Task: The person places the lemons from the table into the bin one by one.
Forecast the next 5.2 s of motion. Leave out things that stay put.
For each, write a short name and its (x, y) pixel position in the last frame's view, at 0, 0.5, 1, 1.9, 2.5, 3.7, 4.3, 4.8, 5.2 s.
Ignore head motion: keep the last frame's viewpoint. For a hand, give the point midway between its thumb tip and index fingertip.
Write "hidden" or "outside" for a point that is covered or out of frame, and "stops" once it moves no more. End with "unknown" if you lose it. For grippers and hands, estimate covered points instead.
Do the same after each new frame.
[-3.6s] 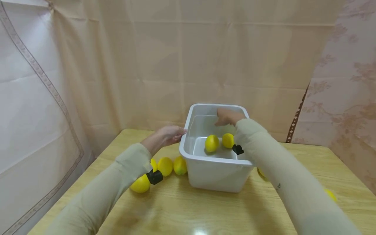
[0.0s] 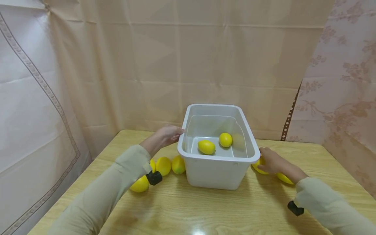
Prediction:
yellow lemon: (260, 166) (256, 167) (256, 168) (256, 169) (256, 169) (257, 164) (260, 160) (263, 156) (262, 152)
right hand: (257, 160) (254, 166) (251, 167) (253, 169) (253, 169) (253, 162) (253, 158) (254, 152) (253, 150)

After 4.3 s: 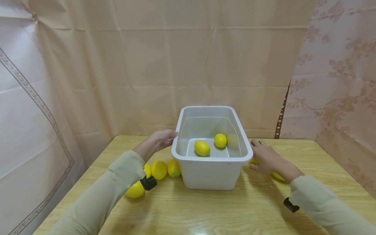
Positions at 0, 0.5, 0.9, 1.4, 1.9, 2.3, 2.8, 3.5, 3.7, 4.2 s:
yellow lemon: (254, 159) (256, 155) (255, 151) (255, 146) (256, 141) (256, 136) (256, 131) (255, 126) (255, 124) (252, 121)
right hand: (247, 157) (248, 151) (247, 149) (247, 146) (251, 142) (252, 137) (252, 133) (252, 128) (250, 126) (249, 122)

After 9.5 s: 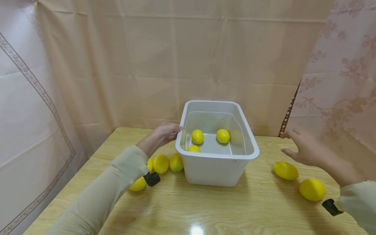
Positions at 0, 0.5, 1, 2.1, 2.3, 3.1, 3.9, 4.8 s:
yellow lemon: (286, 170) (286, 170) (284, 170) (283, 169) (283, 169) (274, 168) (270, 159) (270, 154)
right hand: (282, 145) (281, 160) (281, 168) (279, 168) (278, 169) (269, 168) (266, 158) (267, 154)

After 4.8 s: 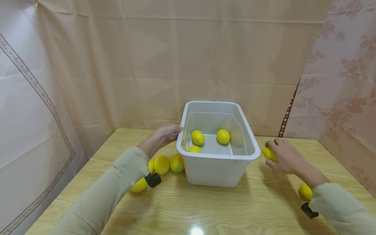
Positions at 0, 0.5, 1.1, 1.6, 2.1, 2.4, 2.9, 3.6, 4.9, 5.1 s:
yellow lemon: (270, 154) (271, 149) (271, 143) (270, 138) (267, 133) (266, 130) (264, 124) (257, 119) (230, 110) (227, 110)
right hand: (267, 154) (267, 149) (268, 143) (266, 138) (263, 133) (262, 130) (260, 126) (253, 121) (228, 112) (225, 112)

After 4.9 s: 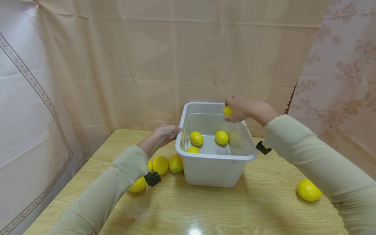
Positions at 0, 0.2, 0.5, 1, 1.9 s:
yellow lemon: (229, 111) (225, 111) (223, 114) (217, 118) (209, 136)
right hand: (227, 113) (224, 114) (220, 115) (212, 118) (208, 118)

